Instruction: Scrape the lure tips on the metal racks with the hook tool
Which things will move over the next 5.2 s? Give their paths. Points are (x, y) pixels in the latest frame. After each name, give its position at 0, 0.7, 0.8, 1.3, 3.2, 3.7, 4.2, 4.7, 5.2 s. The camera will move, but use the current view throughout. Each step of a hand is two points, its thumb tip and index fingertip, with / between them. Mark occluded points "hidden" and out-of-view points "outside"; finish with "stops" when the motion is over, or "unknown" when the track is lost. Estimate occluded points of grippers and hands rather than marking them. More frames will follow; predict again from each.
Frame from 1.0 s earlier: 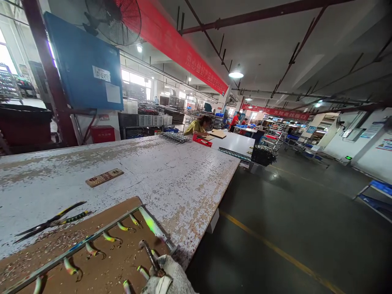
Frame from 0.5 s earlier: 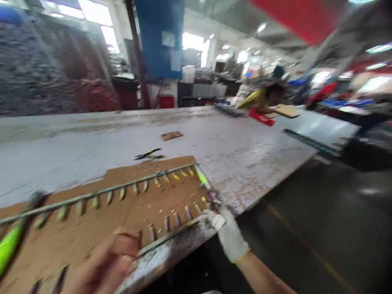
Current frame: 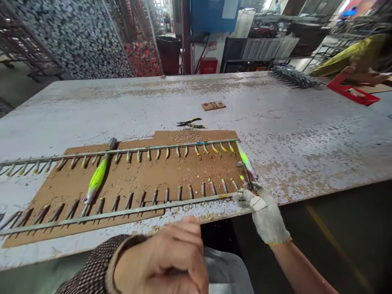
metal hook tool: (247, 176) (231, 175) (231, 177) (232, 177) (233, 178) (237, 175) (273, 181) (266, 204) (265, 206)
left hand: outside (202, 290)/(197, 279) (202, 287)/(197, 280) outside/(193, 292) unknown
right hand: (242, 189)/(244, 187) (227, 192)/(231, 189) (227, 193)/(232, 189) (227, 193)/(232, 190) (229, 192)/(235, 189) (232, 190)/(239, 187) (269, 191)/(268, 193) (264, 211)/(262, 211) (268, 216)/(262, 213)

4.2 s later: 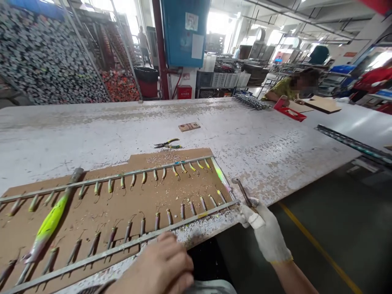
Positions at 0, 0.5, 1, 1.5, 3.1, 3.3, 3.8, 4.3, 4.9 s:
metal hook tool: (244, 194) (244, 217) (244, 219) (250, 226) hidden (249, 217) (284, 209) (249, 215) (249, 215)
left hand: (192, 272)/(193, 278) (214, 201)/(209, 204) (225, 197)/(220, 198) (231, 199)/(232, 204) stops
right hand: (241, 205)/(243, 206) (243, 225)/(242, 226) (247, 229)/(244, 228) (253, 233)/(250, 232) unknown

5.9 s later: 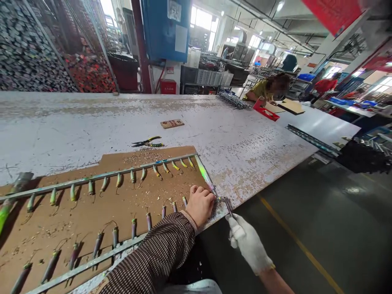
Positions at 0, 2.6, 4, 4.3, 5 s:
metal hook tool: (229, 209) (245, 199) (246, 193) (241, 195) (230, 200)
right hand: (233, 213)/(231, 215) (240, 219)/(238, 205) (245, 214)/(241, 200) unknown

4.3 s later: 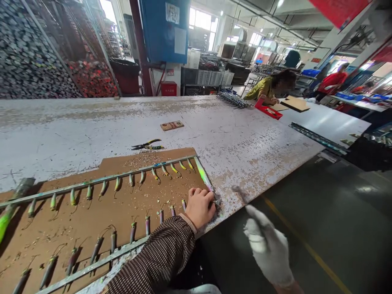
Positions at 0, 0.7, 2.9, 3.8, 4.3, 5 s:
metal hook tool: (241, 201) (230, 206) hidden (246, 196) (229, 212) (235, 201)

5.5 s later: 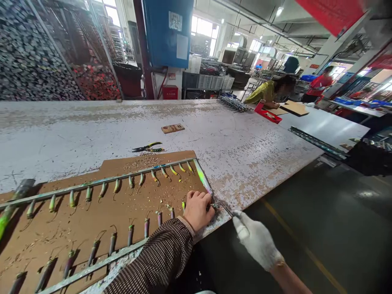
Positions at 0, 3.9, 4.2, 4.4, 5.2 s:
metal hook tool: (227, 210) hidden hidden (197, 198) (196, 199)
left hand: (210, 207)/(209, 207) (126, 223)/(120, 231) (123, 205)/(121, 210) (127, 198)/(128, 200) (159, 179)/(159, 178)

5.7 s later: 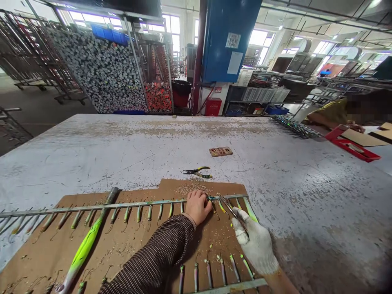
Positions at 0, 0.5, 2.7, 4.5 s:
metal hook tool: (229, 207) (226, 198) hidden (222, 206)

